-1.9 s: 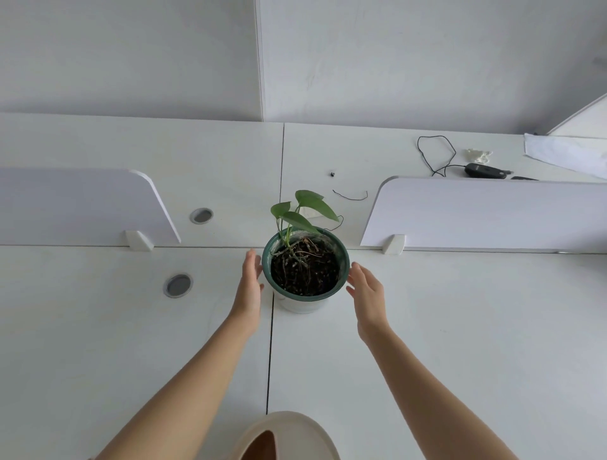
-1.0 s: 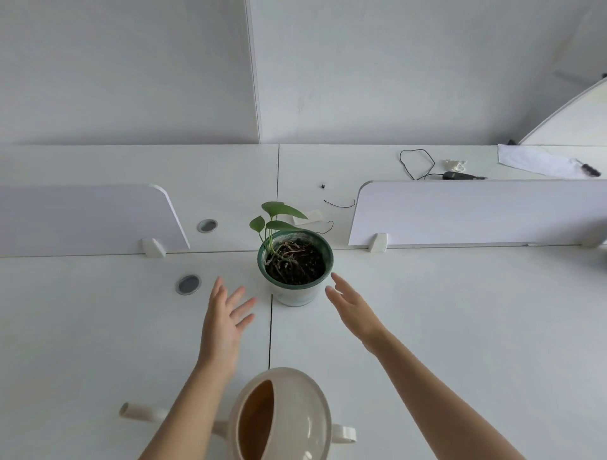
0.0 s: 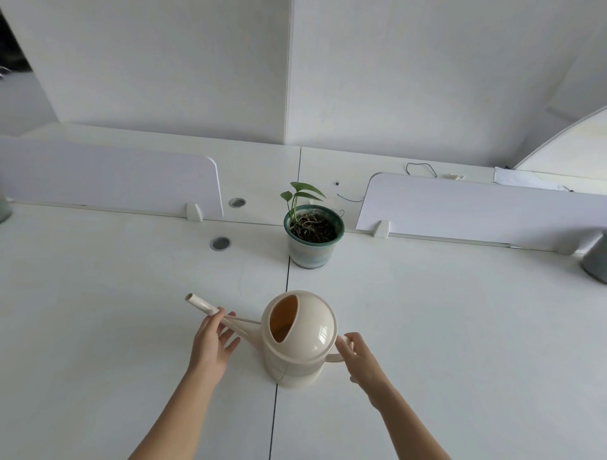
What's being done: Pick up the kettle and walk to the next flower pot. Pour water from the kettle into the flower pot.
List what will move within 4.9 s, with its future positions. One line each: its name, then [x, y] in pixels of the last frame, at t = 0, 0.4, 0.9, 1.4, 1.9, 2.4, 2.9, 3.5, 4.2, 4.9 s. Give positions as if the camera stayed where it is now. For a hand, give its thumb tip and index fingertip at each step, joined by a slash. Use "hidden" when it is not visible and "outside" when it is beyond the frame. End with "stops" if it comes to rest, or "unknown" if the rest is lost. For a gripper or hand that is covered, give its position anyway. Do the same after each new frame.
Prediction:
cream watering can (kettle): [298, 337] [303, 344] [298, 373] outside outside outside outside outside outside outside
left hand: [225, 309]/[227, 309] [220, 316]/[224, 314] [172, 370]/[178, 356] outside outside outside outside outside outside outside
right hand: [336, 335]/[337, 347] [342, 348]/[346, 363] [344, 382]/[346, 399] outside outside outside outside outside outside outside

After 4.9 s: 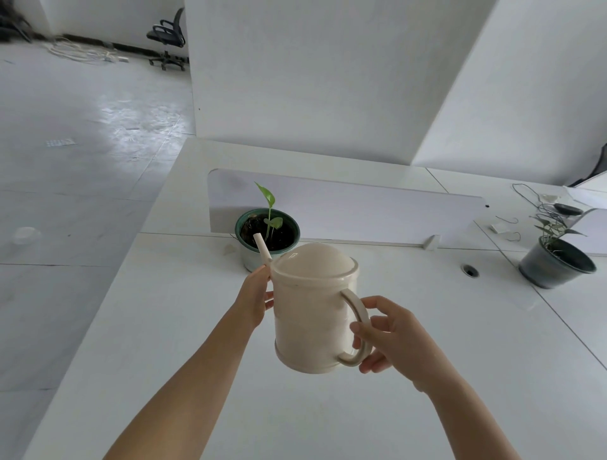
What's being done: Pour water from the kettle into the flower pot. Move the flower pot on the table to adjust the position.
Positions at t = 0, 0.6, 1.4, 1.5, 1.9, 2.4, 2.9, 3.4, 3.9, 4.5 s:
cream watering can (kettle): [314, 306] [331, 305] [312, 314] [311, 323] [284, 348] [245, 377] [236, 385] stops
left hand: [281, 265]/[287, 264] [297, 265]/[305, 262] [270, 269]/[277, 267] [261, 275]/[269, 274] [210, 317]/[208, 304] [148, 384]/[152, 366] [137, 404]/[147, 397] [218, 253]/[209, 247] [236, 218]/[254, 219] [231, 222]/[243, 222]
right hand: [348, 320]/[347, 310] [363, 312]/[361, 304] [344, 333]/[341, 327] [350, 344]/[346, 341] [333, 361]/[329, 363] [298, 380]/[298, 384] [310, 390]/[293, 377] [308, 259]/[311, 245] [299, 234]/[294, 233] [292, 229]/[299, 226]

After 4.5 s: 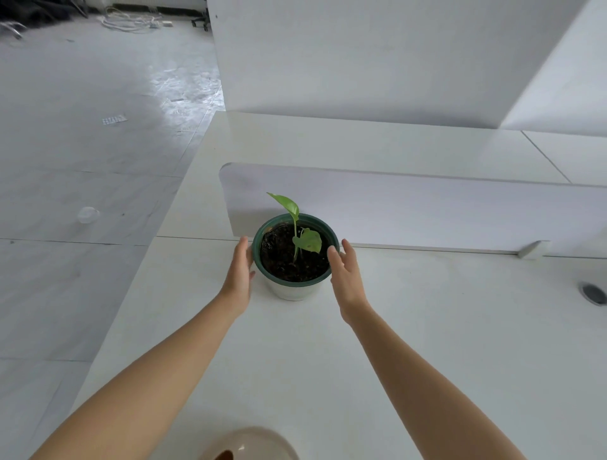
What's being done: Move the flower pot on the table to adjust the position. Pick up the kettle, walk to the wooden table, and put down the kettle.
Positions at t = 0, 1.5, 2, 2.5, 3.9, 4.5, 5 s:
cream watering can (kettle): [250, 447] [250, 447] [264, 444] outside hidden hidden hidden
green flower pot with two-leaf seedling: [295, 255] [289, 283] [289, 283] [289, 283] hidden hidden hidden
left hand: [249, 236]/[266, 233] outside outside outside unknown
right hand: [330, 248]/[341, 238] outside outside outside unknown

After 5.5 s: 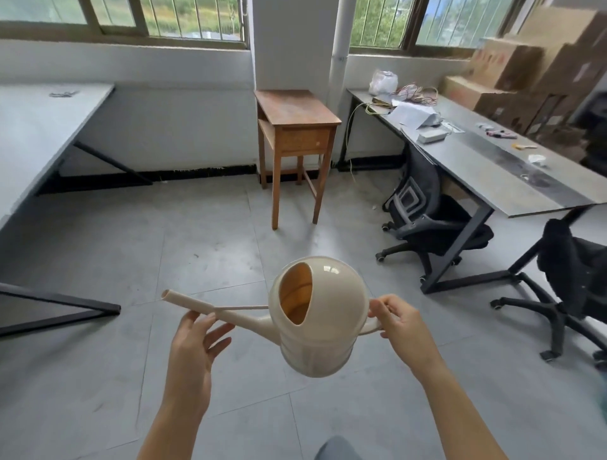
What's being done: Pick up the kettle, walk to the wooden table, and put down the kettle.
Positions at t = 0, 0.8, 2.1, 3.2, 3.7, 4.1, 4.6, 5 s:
cream watering can (kettle): [318, 314] [362, 205] [325, 114] [299, 91] [289, 93] stops
left hand: [211, 311]/[221, 302] [313, 186]/[318, 184] [300, 94]/[301, 93] [275, 73]/[275, 71] [271, 77]/[264, 75] [270, 80]/[262, 78] [270, 82]/[267, 83] [272, 94]/[273, 93]
right hand: [371, 300]/[364, 315] [400, 172]/[396, 192] [342, 91]/[342, 100] [310, 71]/[309, 75] [301, 72]/[301, 77] [300, 76]/[299, 81] [310, 78]/[310, 81] [313, 94]/[312, 95]

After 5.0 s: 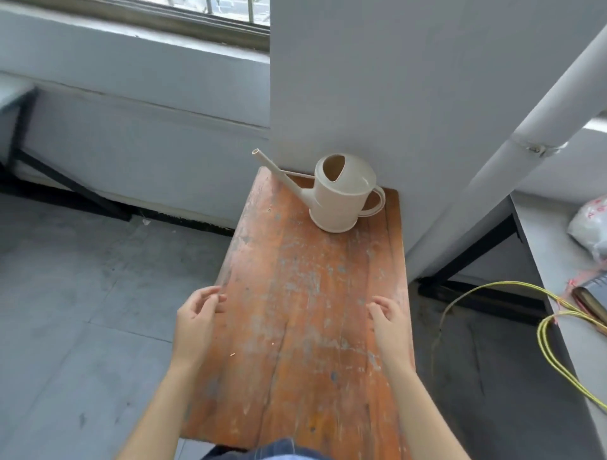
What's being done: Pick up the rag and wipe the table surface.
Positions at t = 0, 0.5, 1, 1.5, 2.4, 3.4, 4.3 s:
left hand: [214, 296]/[223, 289] outside outside outside outside outside outside
right hand: [371, 302]/[369, 294] [225, 400]/[224, 377] outside outside outside outside outside

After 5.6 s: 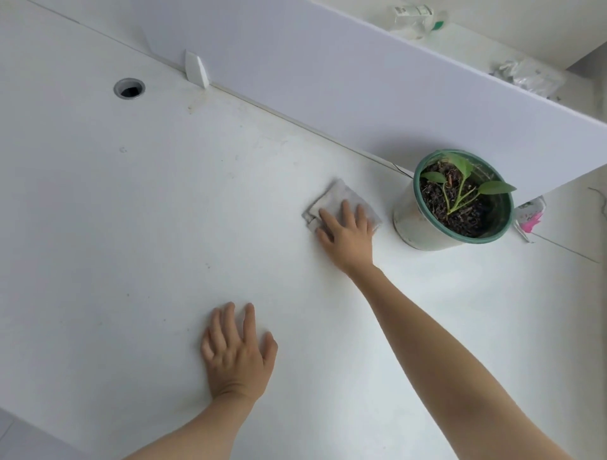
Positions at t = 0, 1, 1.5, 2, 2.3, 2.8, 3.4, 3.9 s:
gray rag: [340, 210] [351, 337] outside outside outside outside outside outside
left hand: [261, 332]/[244, 308] [267, 340]/[254, 323] [263, 340]/[252, 309] outside outside outside outside outside
right hand: [319, 230]/[321, 215] [331, 382]/[328, 379] outside outside outside outside outside outside

